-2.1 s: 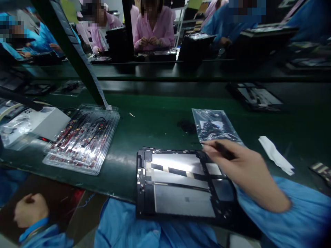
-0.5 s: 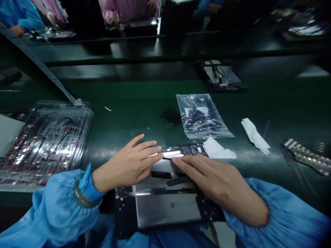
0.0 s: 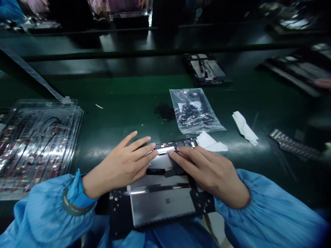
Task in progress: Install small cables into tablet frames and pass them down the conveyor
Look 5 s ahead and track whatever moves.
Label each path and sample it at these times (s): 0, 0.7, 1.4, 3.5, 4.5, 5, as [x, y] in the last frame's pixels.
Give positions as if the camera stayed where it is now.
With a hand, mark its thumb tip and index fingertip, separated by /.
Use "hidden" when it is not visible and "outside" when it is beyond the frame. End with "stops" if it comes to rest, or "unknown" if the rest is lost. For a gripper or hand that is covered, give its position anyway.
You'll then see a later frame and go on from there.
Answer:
black tweezers: [174, 172] [218, 173] [186, 153] hidden [168, 159] [170, 154]
black tablet frame with silver panel: [160, 186] [163, 187] [161, 191] [151, 169] [147, 191] [145, 190]
left hand: [147, 165]/[158, 155] [151, 161]/[158, 149] [149, 154]/[166, 152] [155, 168]/[142, 182] [140, 147]/[139, 146] [140, 147]/[138, 145]
right hand: [187, 158]/[172, 153] [206, 159]/[198, 149] [178, 151]/[181, 155] unknown

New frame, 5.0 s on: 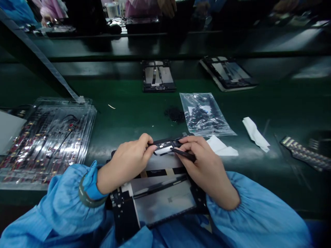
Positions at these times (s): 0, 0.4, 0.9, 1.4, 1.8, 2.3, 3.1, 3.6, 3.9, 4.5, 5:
black tweezers: [184, 154] [214, 167] [246, 119] [169, 89] [136, 75] [252, 113] [247, 133] [239, 131] [253, 131] [249, 137] [234, 137]
black tablet frame with silver panel: [160, 187] [162, 184] [168, 126] [101, 82] [74, 65] stops
left hand: [153, 146]/[150, 144] [153, 145]/[150, 139] [107, 131]/[105, 122] [94, 129]/[95, 128] [80, 142]/[83, 142] [65, 153]/[73, 155] [207, 125]/[201, 128] [206, 125]/[201, 128] [210, 131]/[208, 123] [211, 143]/[212, 144] [209, 143]/[208, 144]
right hand: [179, 149]/[179, 153] [201, 165]/[206, 157] [203, 121]/[204, 117] unknown

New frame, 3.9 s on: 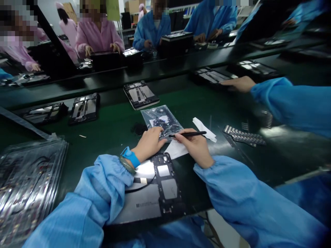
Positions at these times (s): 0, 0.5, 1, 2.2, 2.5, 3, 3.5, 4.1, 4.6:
black tweezers: [189, 134] [173, 142] [165, 144] [173, 137] [188, 134] [175, 138] [124, 153] [152, 145] [154, 154]
black tablet frame with silver panel: [141, 94] [141, 94] [141, 94] [123, 97] [117, 94] [136, 210] [122, 218] [142, 204] [145, 205]
left hand: [166, 140]/[164, 134] [154, 153]/[156, 153] [152, 154]/[153, 154] [117, 99]/[116, 102] [97, 104]/[101, 104] [106, 170]/[109, 158] [120, 182]/[115, 176] [118, 182]/[115, 166] [118, 182]/[115, 166]
right hand: [175, 135]/[178, 134] [164, 143]/[166, 144] [159, 143]/[161, 144] [175, 131]/[174, 134] [191, 128]/[191, 131] [165, 137]/[170, 138] [114, 153]/[124, 156] [135, 154]/[144, 153] [139, 160]/[146, 162]

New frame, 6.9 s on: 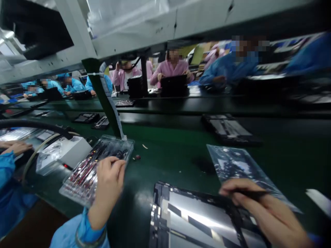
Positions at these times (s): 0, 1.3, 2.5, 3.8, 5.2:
black tweezers: [249, 194] [178, 196] [187, 174] [179, 195] [181, 203]
small cable with circuit strip: [129, 159] [171, 180] [165, 178] [169, 180] [173, 186]
left hand: [123, 165]/[126, 163] [174, 189]/[173, 185] [166, 180]/[165, 177] [167, 176]/[169, 178] [171, 181]/[172, 184]
right hand: [222, 185]/[215, 186] [180, 199]/[161, 180] [189, 177]/[186, 174] [175, 187]/[173, 190] [176, 195]/[176, 199]

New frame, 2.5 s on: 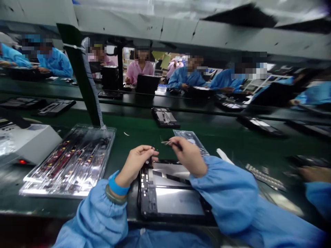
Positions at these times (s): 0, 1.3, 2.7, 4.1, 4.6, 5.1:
black tweezers: [170, 143] [164, 158] [165, 164] [180, 172] [179, 173] [189, 174]
small cable with circuit strip: [154, 149] [157, 151] [159, 155] [173, 160] [176, 162] [179, 162]
left hand: [156, 149]/[153, 149] [154, 148]/[155, 150] [157, 152]/[158, 154] [111, 162]/[112, 155] [172, 168]/[174, 167] [168, 166]/[176, 164]
right hand: [172, 143]/[168, 143] [161, 154]/[159, 157] [162, 159]/[162, 163] [187, 164]/[178, 161] [186, 166]/[177, 163] [199, 167]/[185, 165]

